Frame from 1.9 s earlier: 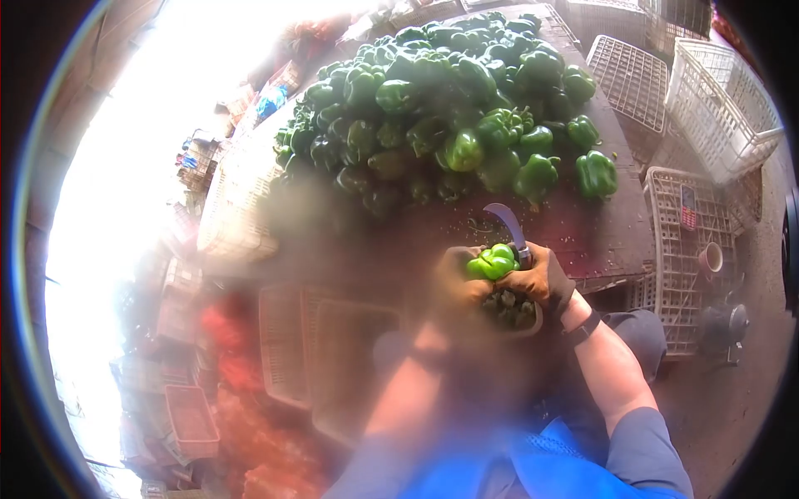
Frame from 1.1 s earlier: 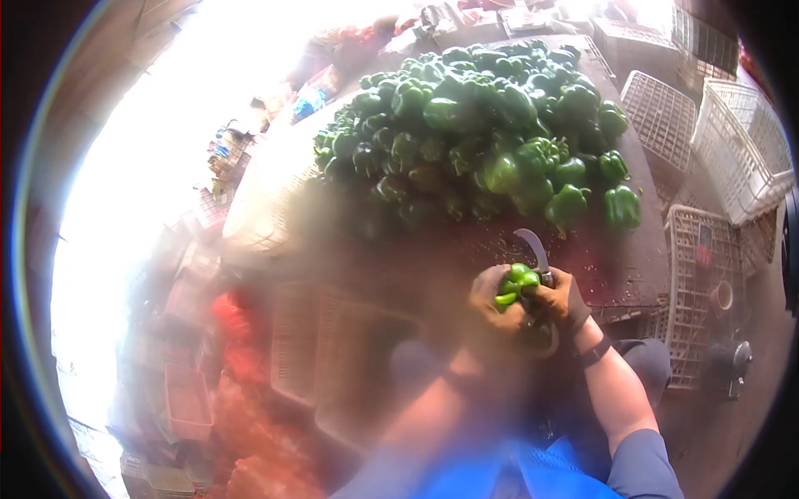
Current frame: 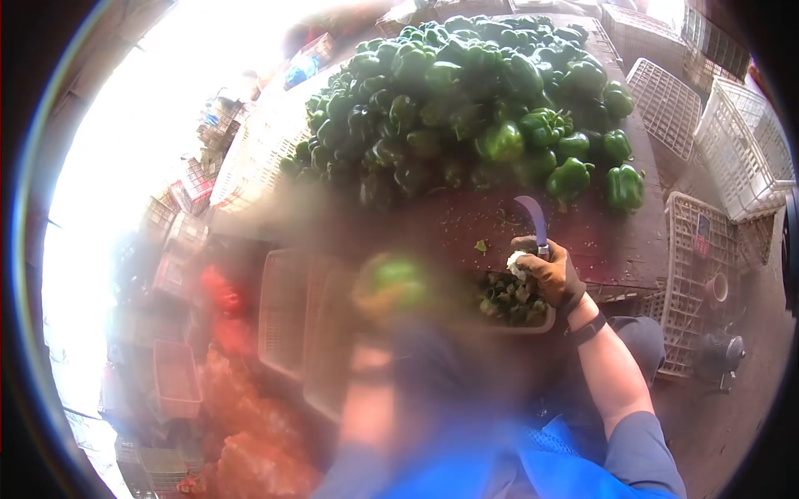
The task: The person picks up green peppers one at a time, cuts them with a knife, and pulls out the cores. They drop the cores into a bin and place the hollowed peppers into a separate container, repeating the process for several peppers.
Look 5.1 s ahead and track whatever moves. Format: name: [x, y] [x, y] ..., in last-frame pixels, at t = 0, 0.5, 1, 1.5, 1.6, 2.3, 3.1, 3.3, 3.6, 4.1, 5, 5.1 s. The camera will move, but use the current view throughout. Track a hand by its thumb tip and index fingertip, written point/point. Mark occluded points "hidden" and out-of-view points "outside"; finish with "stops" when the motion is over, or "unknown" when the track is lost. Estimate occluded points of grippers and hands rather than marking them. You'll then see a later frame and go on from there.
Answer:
curved knife: [539, 226] [529, 229] [538, 230] [536, 233] [529, 241] [534, 229] [513, 252] [518, 250] [543, 224] [565, 205] [523, 240] [523, 245]
green bell pepper: [502, 141] [502, 141] [502, 141] [502, 141] [502, 141] [502, 141] [502, 141] [502, 141] [502, 141] [505, 156] [507, 238] [504, 236]
left hand: [403, 285]/[390, 258] [506, 281]/[497, 249] [512, 274]/[506, 247] [510, 268]/[507, 247] [508, 270]/[505, 249] [494, 267]/[502, 257] [443, 272]/[446, 259] [374, 283]/[360, 270] [488, 191]/[456, 162] [515, 171]/[489, 149] [505, 253]/[492, 236] [503, 248]/[489, 232]
right hand: [521, 256]/[517, 245] [522, 259]/[509, 256] [521, 268]/[518, 253] [521, 266]/[517, 248] [522, 269]/[519, 252] [527, 264]/[523, 251] [519, 288]/[514, 277] [523, 283]/[523, 268] [542, 255]/[542, 237] [569, 231]/[563, 219] [527, 257]/[530, 242] [528, 258]/[532, 243]

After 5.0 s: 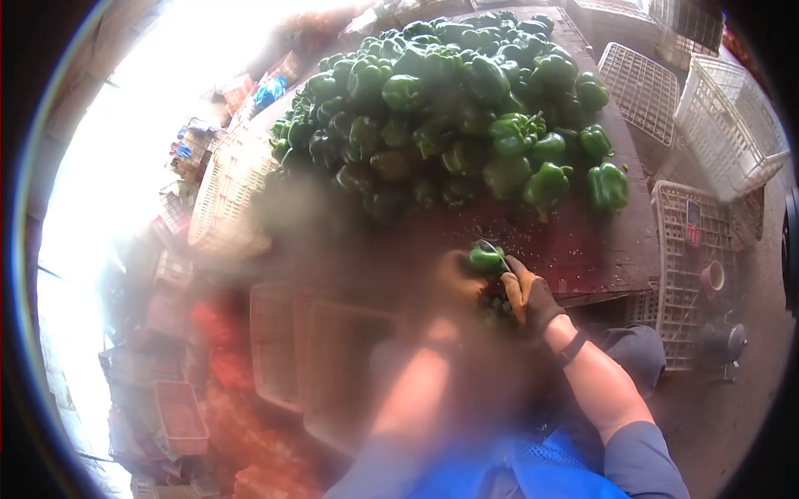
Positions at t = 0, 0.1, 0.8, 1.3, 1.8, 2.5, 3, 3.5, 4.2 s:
curved knife: [502, 259] [502, 264] [515, 252] [522, 242] [535, 234] [522, 235] [503, 257] [498, 253] [472, 271]
green bell pepper: [484, 258] [481, 256] [481, 251] [495, 271] [494, 276] [496, 279] [491, 294] [468, 296] hidden
left hand: [484, 274]/[468, 257] [482, 269]/[465, 254] [468, 270]/[468, 257] [491, 276]/[495, 269] [483, 279]/[486, 269] [500, 298]/[481, 260] [494, 305]/[500, 278] [462, 296]/[468, 284] [425, 329]/[421, 307]
right hand: [508, 277]/[510, 259] [509, 279]/[512, 261] [507, 284]/[510, 264] [501, 288]/[506, 268] [510, 277]/[512, 265] [504, 274]/[508, 266] [503, 300]/[500, 275] [492, 291]/[496, 269] [476, 324]/[476, 284]

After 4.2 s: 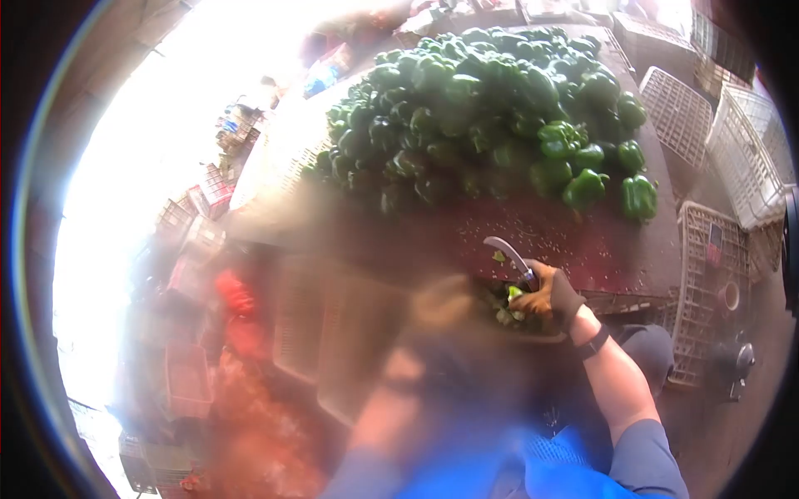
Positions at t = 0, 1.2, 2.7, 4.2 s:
curved knife: [513, 256] [522, 272] [575, 225] [552, 232]
green bell pepper: [558, 140] [558, 140] [538, 253] [533, 257]
left hand: [466, 299]/[465, 280] [391, 291]/[386, 283] [540, 273]/[530, 235] [531, 264]/[524, 243]
right hand: [511, 304]/[515, 269] [528, 305]/[531, 294] [561, 252]/[558, 247] [539, 277]/[549, 244]

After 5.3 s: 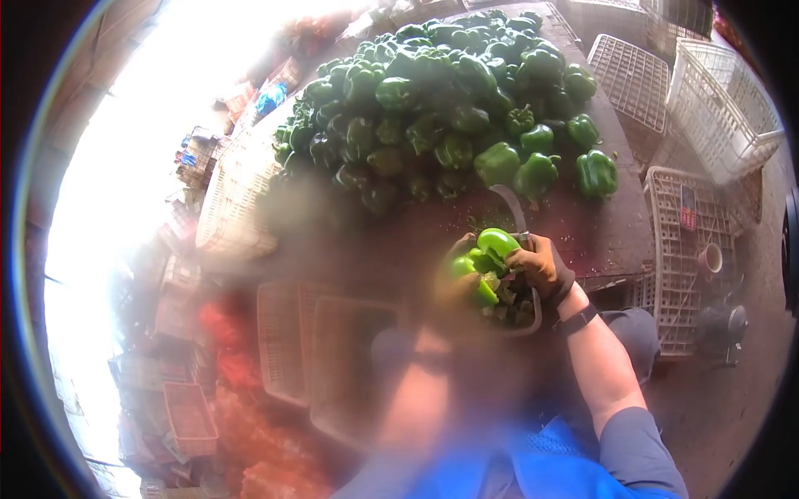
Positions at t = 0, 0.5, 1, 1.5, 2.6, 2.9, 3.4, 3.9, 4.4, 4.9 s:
curved knife: [517, 215] [512, 224] [503, 216] [482, 222] [478, 248] hidden hidden hidden [524, 217] [510, 228]
green bell pepper: [487, 258] [484, 249] [489, 246] [493, 254] [409, 276] [323, 330] hidden hidden hidden hidden
green bell pepper: [497, 165] [497, 165] [497, 165] [497, 165] [497, 165] [497, 165] [497, 165] [487, 198] [475, 237] [491, 242]
left hand: [474, 276]/[473, 239] [489, 280]/[464, 234] [495, 287]/[475, 239] [500, 284]/[480, 249] [423, 296]/[407, 274] [329, 337]/[316, 321] [496, 196]/[472, 152] [496, 189]/[483, 159] [467, 264]/[467, 231] [493, 256]/[470, 227]
right hand: [509, 255]/[502, 250] [494, 258]/[494, 251] [488, 268]/[486, 252] [501, 276]/[499, 265] [486, 291]/[475, 265] [492, 306]/[490, 293] [523, 250]/[523, 241] [528, 246]/[527, 235] [519, 250]/[520, 245] [517, 258]/[519, 237]

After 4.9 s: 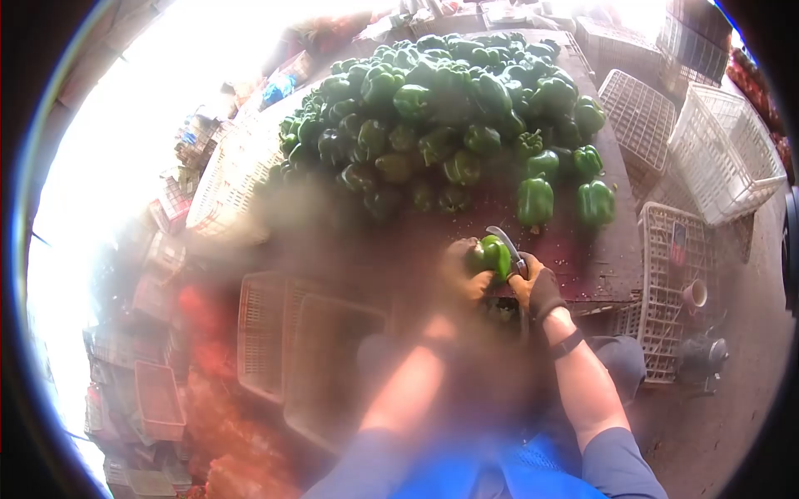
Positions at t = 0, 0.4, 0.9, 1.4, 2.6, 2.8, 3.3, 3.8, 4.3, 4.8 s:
curved knife: [509, 246] [517, 249] [497, 279] [471, 330] [475, 345] [474, 346] [481, 327] [479, 350] [486, 320] [503, 297]
green bell pepper: [489, 258] [498, 259] [477, 281] [461, 335] [464, 352] [463, 353] [465, 363] [476, 371] [470, 357] [456, 328]
left hand: [490, 271]/[471, 241] [502, 275]/[483, 239] [473, 297]/[475, 262] [457, 343]/[467, 316] [473, 365]/[462, 331] [472, 366]/[465, 334] [469, 377]/[471, 342] [465, 384]/[480, 354] [464, 382]/[468, 335] [470, 348]/[444, 305]
right hand: [513, 275]/[517, 256] [520, 280]/[521, 259] [511, 294]/[516, 285] [494, 334]/[497, 325] [496, 347]/[495, 340] [497, 347]/[494, 339] [504, 338]/[504, 333] [496, 349]/[492, 341] [502, 331]/[507, 328] [514, 328]/[514, 319]

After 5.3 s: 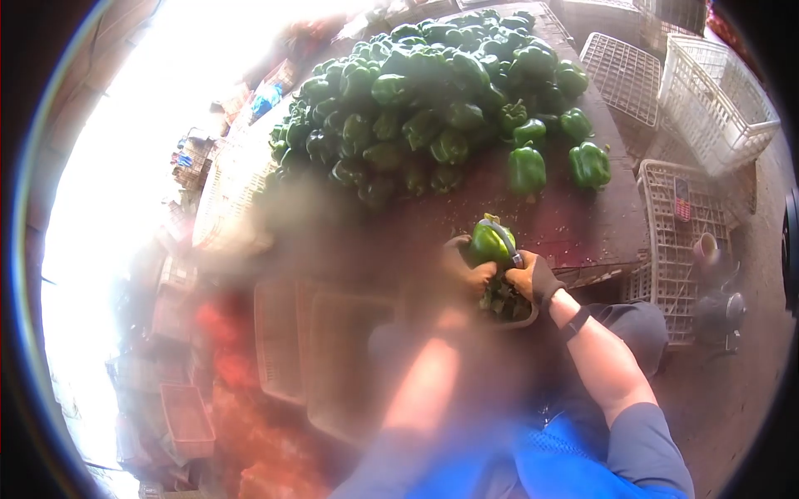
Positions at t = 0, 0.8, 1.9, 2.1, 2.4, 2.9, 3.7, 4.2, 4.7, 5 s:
curved knife: [506, 240] [503, 269] [520, 222] [523, 218] [538, 214] [549, 209] [525, 212] [530, 209] stops
green bell pepper: [492, 241] [480, 242] [488, 255] [497, 257] [500, 261] [514, 235] [499, 233] [502, 234] stops
left hand: [494, 260]/[465, 241] [490, 252]/[455, 222] [494, 259]/[479, 243] [487, 262]/[479, 247] [486, 258]/[491, 246] [504, 257]/[495, 228] [509, 269]/[500, 235] [510, 276]/[511, 245] [506, 273]/[512, 244] [503, 274]/[511, 247]
right hand: [506, 272]/[507, 266] [497, 298]/[498, 297] [501, 270]/[501, 254] [504, 268]/[500, 251] [519, 262]/[514, 251] [522, 238]/[524, 229] [507, 247]/[524, 220] [514, 248]/[514, 229] [520, 250]/[515, 227] [521, 252]/[513, 232]

